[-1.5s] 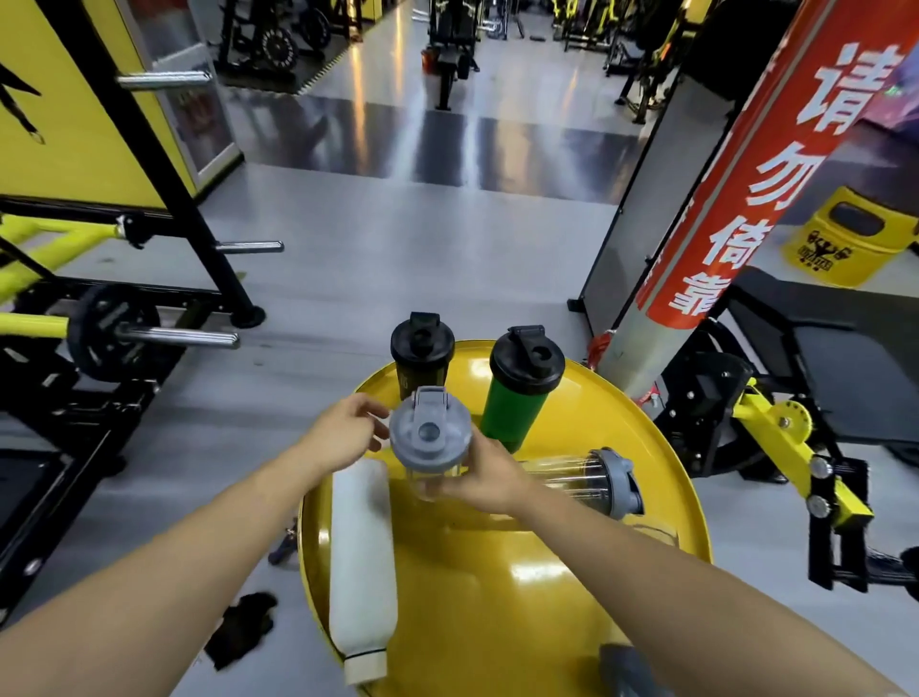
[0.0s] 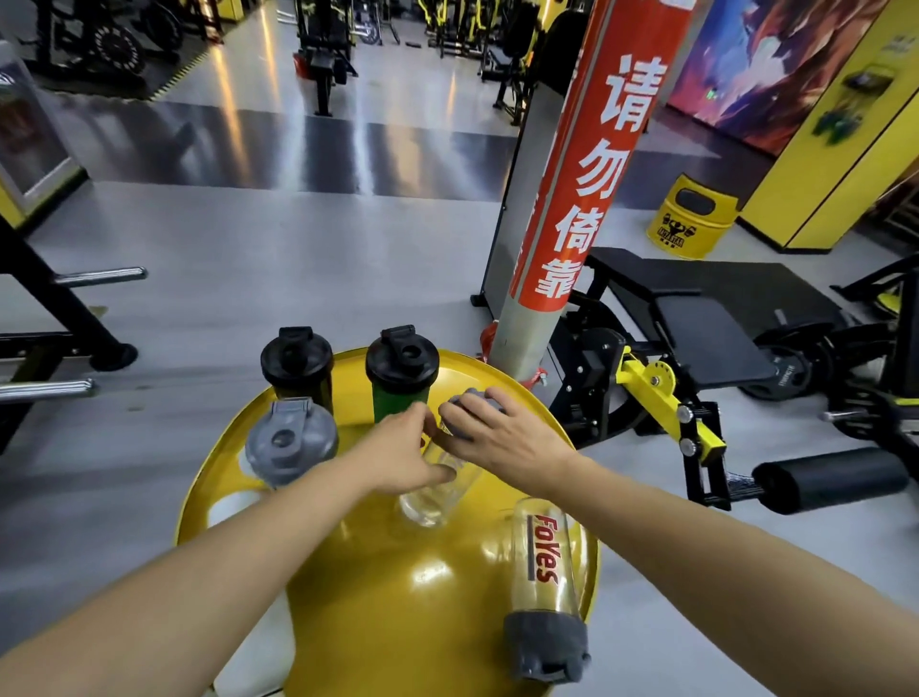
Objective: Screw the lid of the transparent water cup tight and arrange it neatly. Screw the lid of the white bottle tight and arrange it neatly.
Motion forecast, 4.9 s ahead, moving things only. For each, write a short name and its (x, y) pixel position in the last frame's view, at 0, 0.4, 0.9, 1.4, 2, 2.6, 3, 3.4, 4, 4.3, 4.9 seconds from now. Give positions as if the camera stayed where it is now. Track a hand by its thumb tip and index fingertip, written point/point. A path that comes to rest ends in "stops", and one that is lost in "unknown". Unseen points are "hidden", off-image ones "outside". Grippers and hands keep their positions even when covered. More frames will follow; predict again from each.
clear shaker with grey loop lid: (445, 467) (431, 461) (419, 453) (423, 459) (423, 459) (425, 459) (424, 460) (418, 454) stops
clear FoYes shaker with grey lid: (544, 589) (544, 589) (544, 589) (534, 586) (509, 441) (510, 433) (499, 438) stops
white bottle: (256, 618) (256, 618) (256, 618) (256, 618) (256, 618) (256, 618) (256, 618) (256, 618) (256, 618) (253, 608) (204, 580)
left hand: (458, 472)/(435, 429) (454, 494)/(421, 411) (446, 491)/(393, 397) (461, 455)/(451, 423) (463, 469)/(458, 407) (460, 471)/(456, 408) (451, 469)/(443, 397) (373, 484)/(379, 432) (224, 527)/(234, 482) (183, 601)/(205, 555) (144, 602)/(178, 495)
right hand: (486, 438)/(444, 424) (485, 440)/(436, 415) (547, 502)/(489, 484) (559, 560)/(500, 520) (499, 492)/(501, 442) (485, 482)/(506, 433) (495, 504)/(516, 471) (485, 500)/(510, 475) (311, 591)/(321, 566) (267, 609)/(203, 616) (195, 636)/(165, 536)

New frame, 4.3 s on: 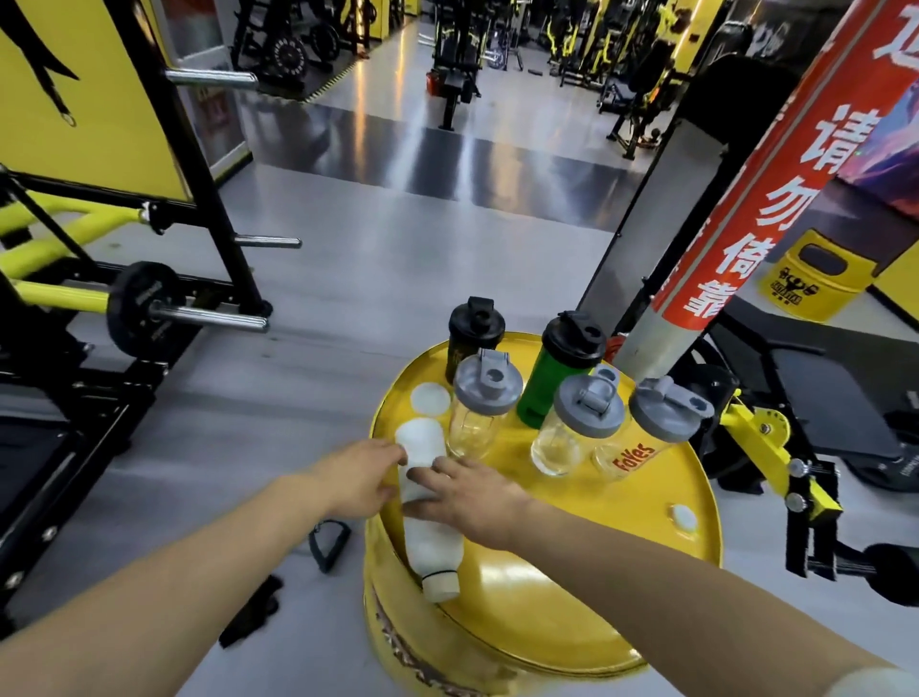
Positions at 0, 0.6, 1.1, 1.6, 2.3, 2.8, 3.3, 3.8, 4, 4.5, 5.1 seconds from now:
clear FoYes shaker with grey lid: (649, 428) (649, 428) (649, 428) (649, 428) (643, 427) (625, 396) (606, 364) (605, 361) (605, 361) (620, 358) (629, 346)
white bottle: (429, 510) (404, 476) (452, 461) (531, 470) stops
green shaker with black lid: (561, 369) (561, 369) (561, 369) (561, 369) (578, 349) (558, 349) (557, 354) (550, 343) (552, 342) (570, 322) (570, 322)
left hand: (397, 484)/(407, 456) (379, 473)/(405, 403) (463, 484)/(475, 414) (557, 484)/(558, 427) (630, 369)/(622, 334) (571, 338)/(602, 297) (568, 369)/(594, 321) (550, 338)/(581, 299) (540, 341)/(587, 287) (546, 290)/(548, 270) (523, 401)/(518, 353)
right hand: (451, 509)/(404, 501) (412, 508)/(398, 429) (435, 489)/(455, 430) (531, 494)/(538, 444) (668, 419)/(672, 366) (657, 403)/(656, 344) (621, 359)/(632, 309) (619, 355)/(636, 308) (619, 356)/(641, 305) (636, 317)/(634, 302) (585, 427)/(573, 369)

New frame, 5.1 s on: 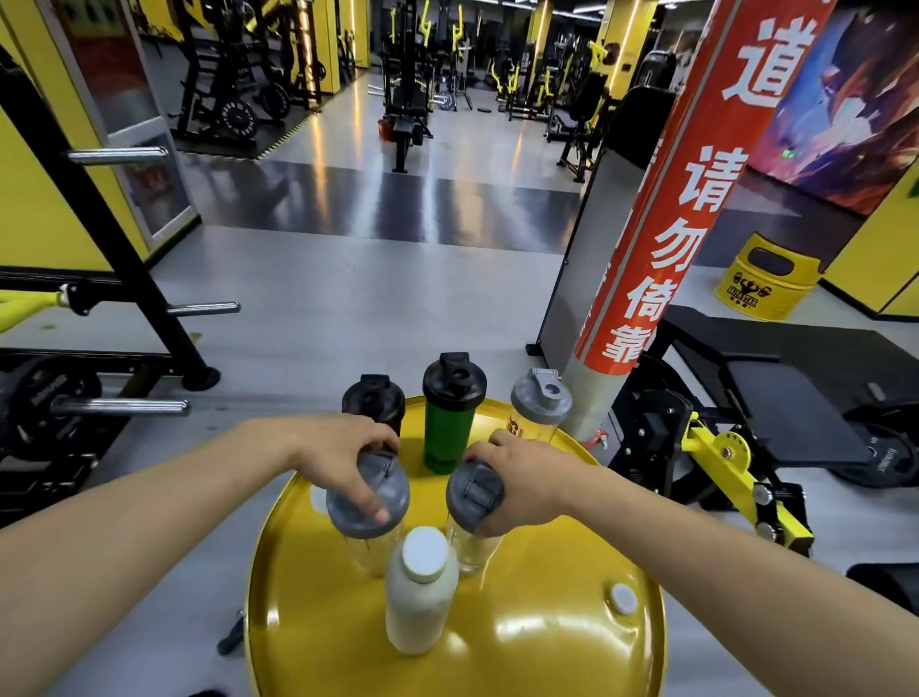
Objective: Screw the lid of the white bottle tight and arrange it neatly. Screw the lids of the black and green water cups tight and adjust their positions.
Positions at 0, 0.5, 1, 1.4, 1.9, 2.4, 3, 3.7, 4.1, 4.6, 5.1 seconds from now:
clear shaker with grey lid: (370, 514) (368, 516) (353, 502) (360, 499) (357, 505) (365, 515) (365, 515) (365, 515) (365, 515) (351, 498) (351, 497)
clear shaker with grey loop lid: (474, 514) (470, 506) (464, 496) (453, 486) (450, 498) (459, 474) (465, 500) (467, 495) (452, 484) stops
white bottle: (421, 592) (421, 592) (421, 592) (421, 592) (421, 592) (416, 601) (563, 526) (573, 497) (558, 483) stops
left hand: (390, 515)/(403, 443) (396, 495)/(372, 465) (367, 513)/(382, 419) (376, 501)/(375, 437) (390, 449)/(385, 426) (411, 480)/(408, 481) (479, 484)/(483, 426) (476, 490)/(484, 443) (383, 437)/(384, 408) (312, 432)/(321, 450) (323, 433)/(330, 456)
right hand: (475, 529)/(468, 452) (462, 520)/(468, 419) (453, 517)/(469, 409) (443, 506)/(465, 421) (454, 468)/(448, 447) (406, 587)/(412, 529) (563, 492)/(556, 450) (574, 464)/(575, 423) (480, 429)/(473, 396) (395, 493)/(390, 472) (391, 502)/(385, 455)

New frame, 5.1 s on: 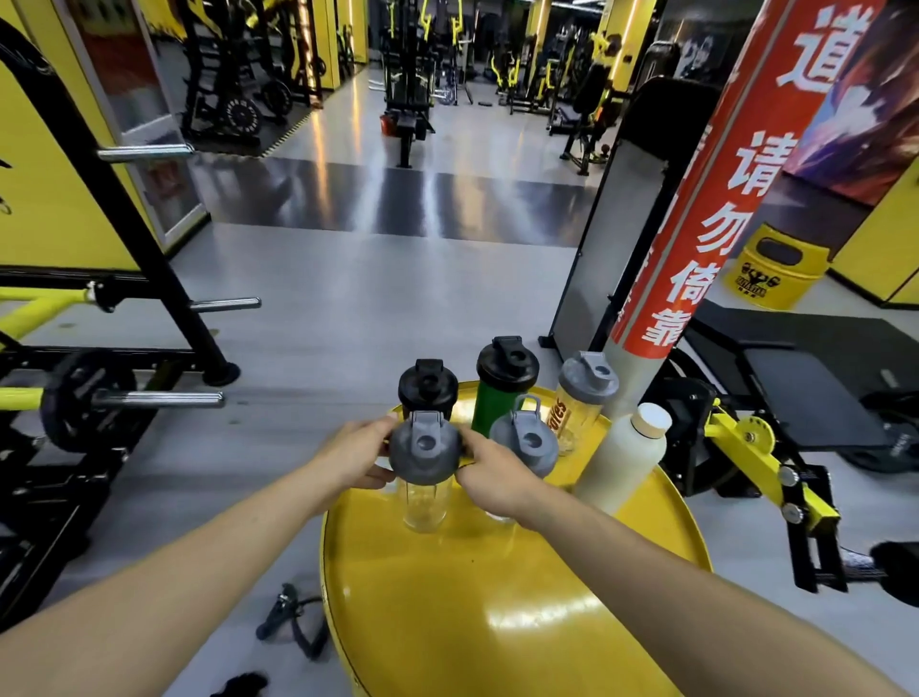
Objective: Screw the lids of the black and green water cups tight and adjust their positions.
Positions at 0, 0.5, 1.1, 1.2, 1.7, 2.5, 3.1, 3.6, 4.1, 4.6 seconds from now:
left hand: (396, 412)/(400, 434) (398, 411)/(401, 431) (393, 399)/(396, 435) (389, 391)/(393, 429) (392, 353)/(399, 384) (394, 351)/(412, 383) (413, 323)/(413, 334) (480, 321)/(488, 340) (474, 323)/(478, 360) (474, 317)/(462, 346)
right hand: (467, 475)/(452, 433) (465, 473)/(454, 427) (477, 456)/(468, 421) (476, 434)/(473, 401) (461, 354)/(467, 370) (450, 361)/(440, 373) (476, 347)/(481, 360) (547, 329)/(558, 329) (543, 348)/(531, 370) (542, 344)/(535, 366)

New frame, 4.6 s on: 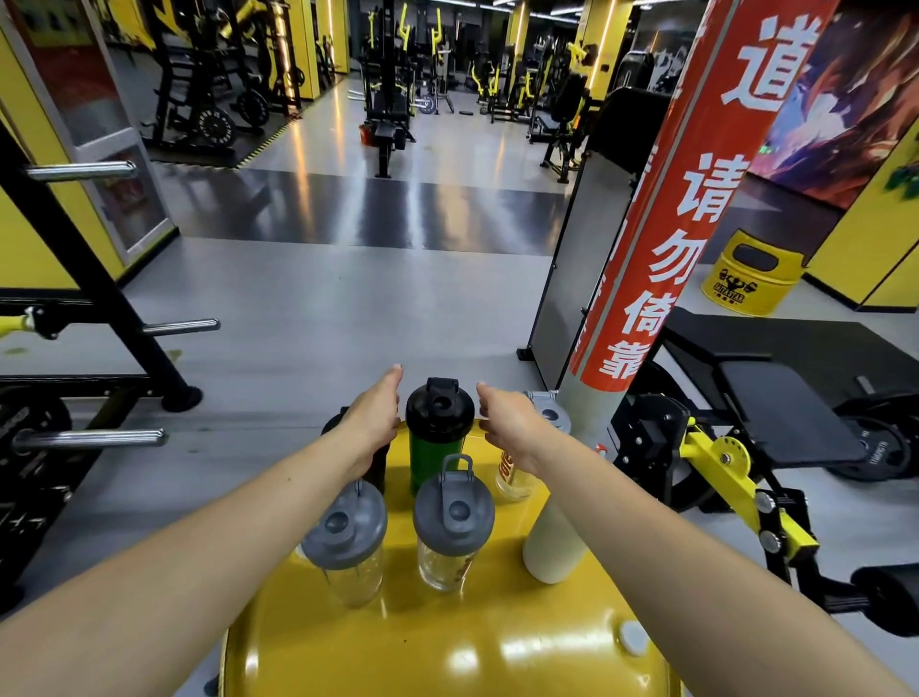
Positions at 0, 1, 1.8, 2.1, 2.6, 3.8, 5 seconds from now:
left hand: (399, 363)/(394, 390) (430, 428)/(421, 473) (429, 428)/(415, 476) (430, 431)/(424, 469) (491, 388)/(491, 428) (572, 518)/(546, 465) (521, 397)/(529, 409)
right hand: (480, 389)/(477, 410) (487, 471)/(474, 483) (482, 475)/(467, 485) (479, 477)/(467, 488) (544, 420)/(534, 439) (562, 541)/(572, 478) (595, 441)/(579, 426)

